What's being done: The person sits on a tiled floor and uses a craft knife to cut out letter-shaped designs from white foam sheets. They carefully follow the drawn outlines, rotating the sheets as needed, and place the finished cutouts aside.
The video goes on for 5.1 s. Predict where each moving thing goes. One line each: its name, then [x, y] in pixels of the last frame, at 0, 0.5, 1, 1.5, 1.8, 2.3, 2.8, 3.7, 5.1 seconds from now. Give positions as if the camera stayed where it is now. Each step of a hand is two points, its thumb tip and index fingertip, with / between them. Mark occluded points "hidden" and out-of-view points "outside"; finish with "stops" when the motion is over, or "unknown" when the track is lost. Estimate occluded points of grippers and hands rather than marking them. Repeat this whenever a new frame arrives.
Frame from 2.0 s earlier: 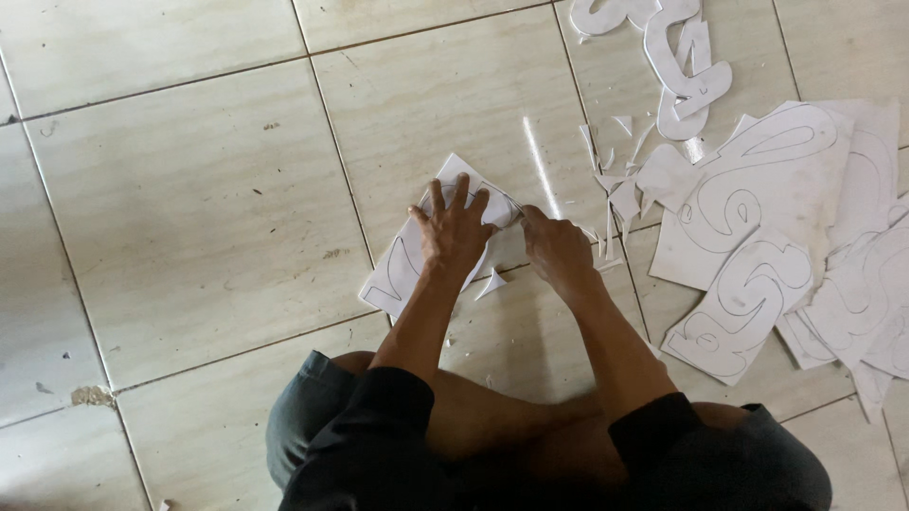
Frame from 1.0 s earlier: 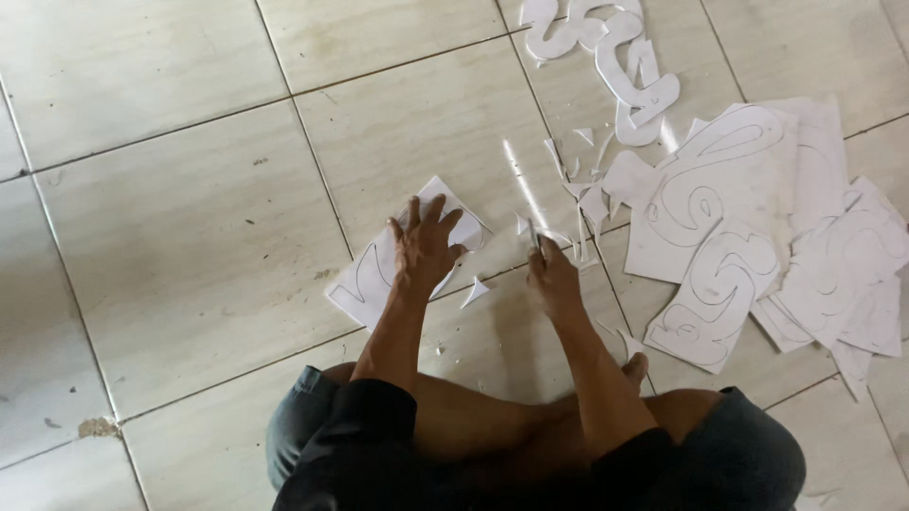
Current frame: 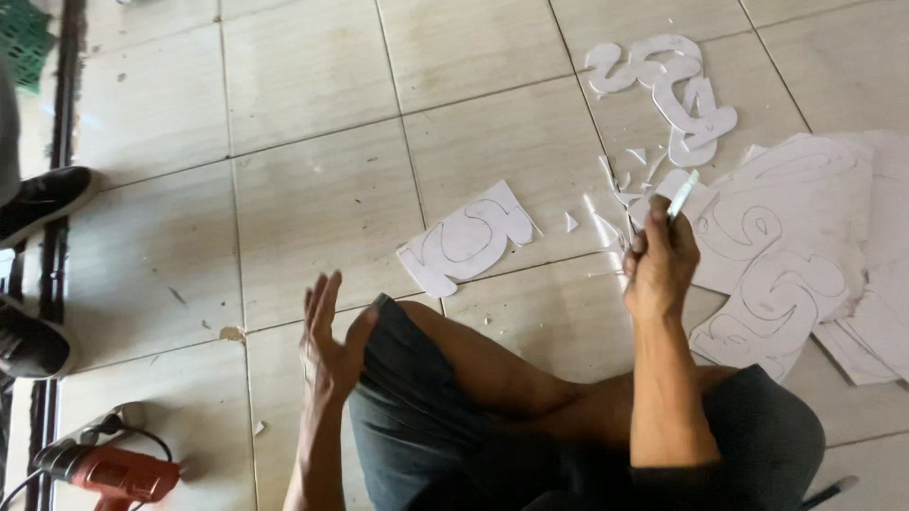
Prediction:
white foam sheet with letter outline: [466, 238] [466, 238] [468, 231] [479, 236] [476, 247] [488, 253] [493, 268] stops
metal craft knife: [677, 203] [762, 283] [669, 234] [678, 161] [622, 204] [584, 200] [527, 218] [518, 209] [522, 213]
left hand: [375, 306]/[336, 269] [381, 421]/[333, 355] [471, 287]/[451, 232] [475, 263]/[453, 211] [481, 280]/[445, 241] [493, 283]/[480, 227] [500, 277]/[497, 217] stops
right hand: [656, 207]/[649, 211] [761, 287]/[723, 261] [668, 243]/[649, 222] [674, 176]/[650, 170] [619, 198]/[606, 193] [584, 196]/[573, 193] [528, 226]/[526, 218] [529, 222]/[518, 212] [540, 227]/[529, 220]

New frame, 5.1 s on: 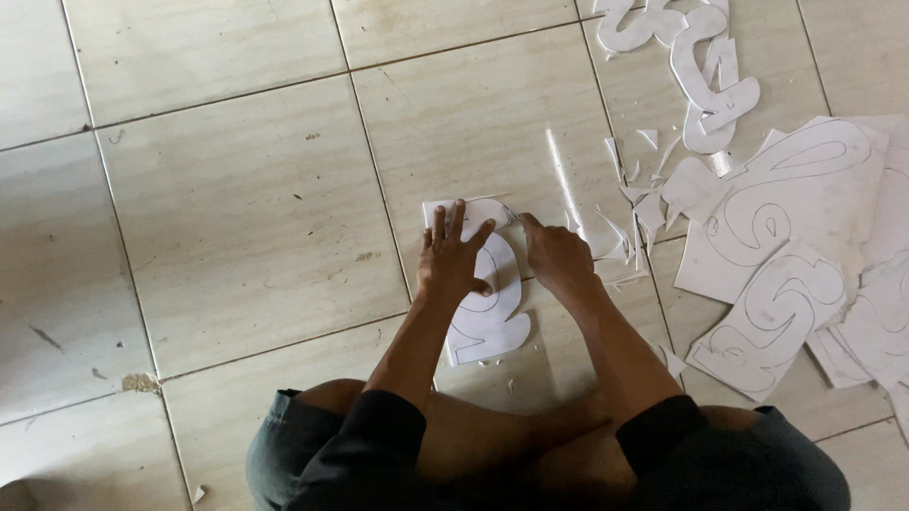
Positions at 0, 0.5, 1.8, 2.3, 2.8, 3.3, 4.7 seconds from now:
white foam sheet with letter outline: [480, 281] [479, 281] [485, 279] [498, 273] stops
metal craft knife: [517, 217] [519, 222] [540, 228] [514, 211] [514, 207] [516, 223] [508, 214]
left hand: [489, 296]/[491, 221] [490, 292]/[493, 220] [498, 290]/[490, 218] [521, 282]/[483, 220] [520, 292]/[485, 221] [516, 291]/[482, 220] [514, 286]/[480, 218]
right hand: [540, 238]/[524, 225] [536, 245]/[528, 230] [556, 253]/[550, 240] [517, 228]/[513, 214] [528, 224]/[515, 210] [528, 242]/[521, 232] [511, 234]/[511, 224]

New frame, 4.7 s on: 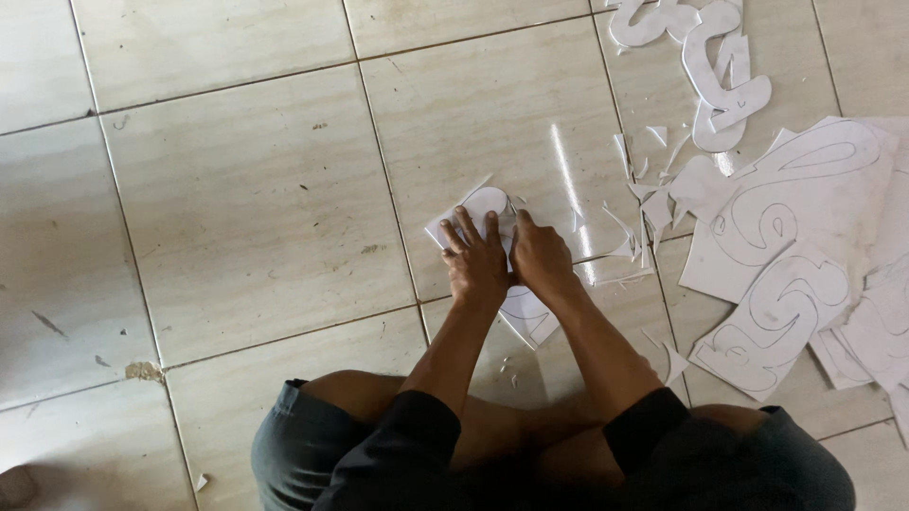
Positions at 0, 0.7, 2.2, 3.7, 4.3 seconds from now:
white foam sheet with letter outline: [500, 265] [506, 267] [425, 246] [414, 210] [414, 211]
metal craft knife: [516, 210] [524, 210] [548, 187] [483, 241] [487, 240]
left hand: [519, 283]/[488, 213] [510, 286]/[492, 215] [485, 293]/[452, 214] [420, 250]/[452, 199] [418, 251]/[453, 198]
right hand: [519, 231]/[518, 221] [525, 228]/[526, 215] [549, 201]/[537, 203] [501, 259]/[492, 243] [516, 264]/[499, 244]

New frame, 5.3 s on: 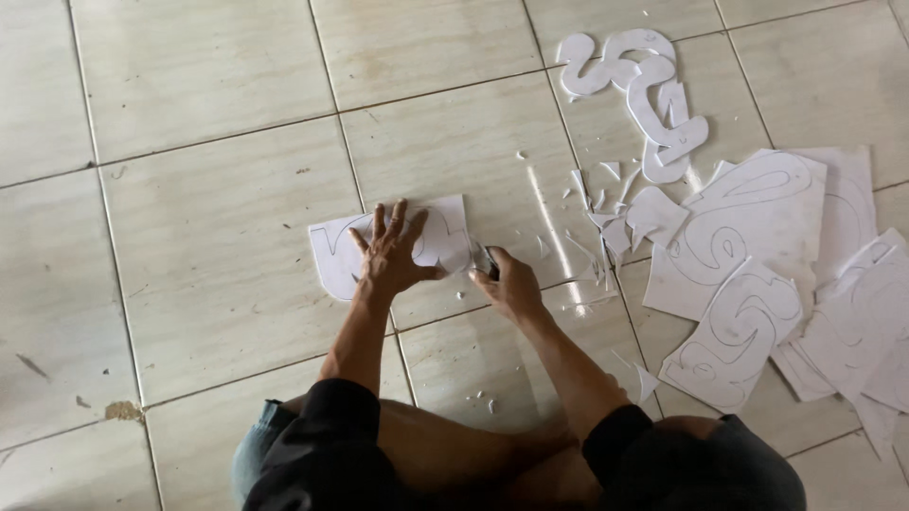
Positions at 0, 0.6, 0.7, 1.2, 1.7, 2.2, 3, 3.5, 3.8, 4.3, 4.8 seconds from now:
white foam sheet with letter outline: [389, 247] [405, 254] [405, 249] [432, 210] [429, 207] stops
metal craft knife: [486, 258] [518, 188] [464, 173] [504, 250] [473, 270] [472, 268] [469, 269] [472, 274] [482, 296] [469, 266] [475, 270]
left hand: [449, 279]/[425, 212] [456, 310]/[454, 232] [464, 296]/[426, 225] [460, 295]/[445, 224] [453, 290]/[442, 223] stops
right hand: [474, 271]/[479, 254] [508, 210]/[504, 177] [478, 204]/[448, 145] [506, 270]/[501, 251] [480, 286]/[473, 267] [481, 287]/[471, 266] [486, 289]/[475, 271] [488, 296]/[481, 276] [499, 316]/[492, 301] [482, 287]/[476, 266] [489, 298]/[483, 272]

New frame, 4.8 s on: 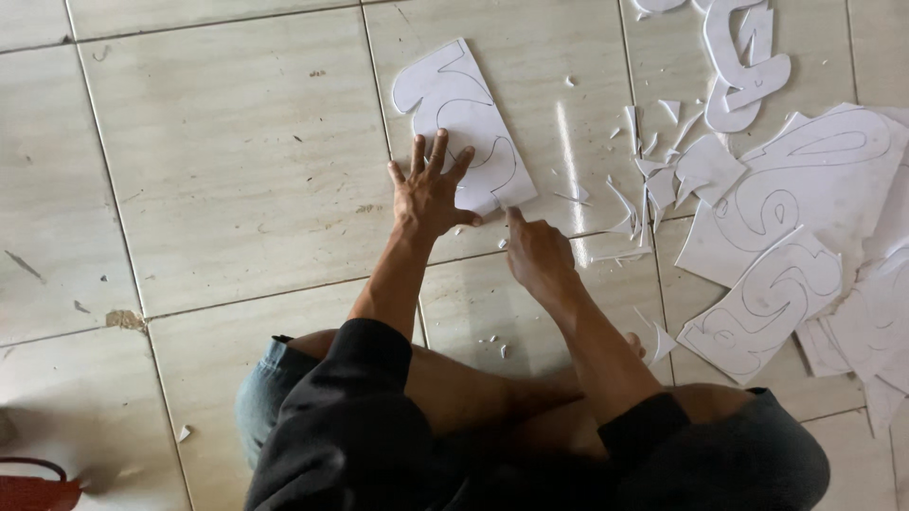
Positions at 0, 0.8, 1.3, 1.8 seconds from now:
white foam sheet with letter outline: [462, 128] [481, 142] [517, 180] [527, 164]
metal craft knife: [506, 212] [505, 209] [491, 200] [486, 199]
left hand: [480, 226]/[472, 150] [483, 231]/[449, 146] [464, 224]/[456, 162] [476, 234]/[461, 161]
right hand: [518, 244]/[513, 214] [501, 217]/[493, 211] [492, 216]/[485, 199] [491, 218]/[489, 195]

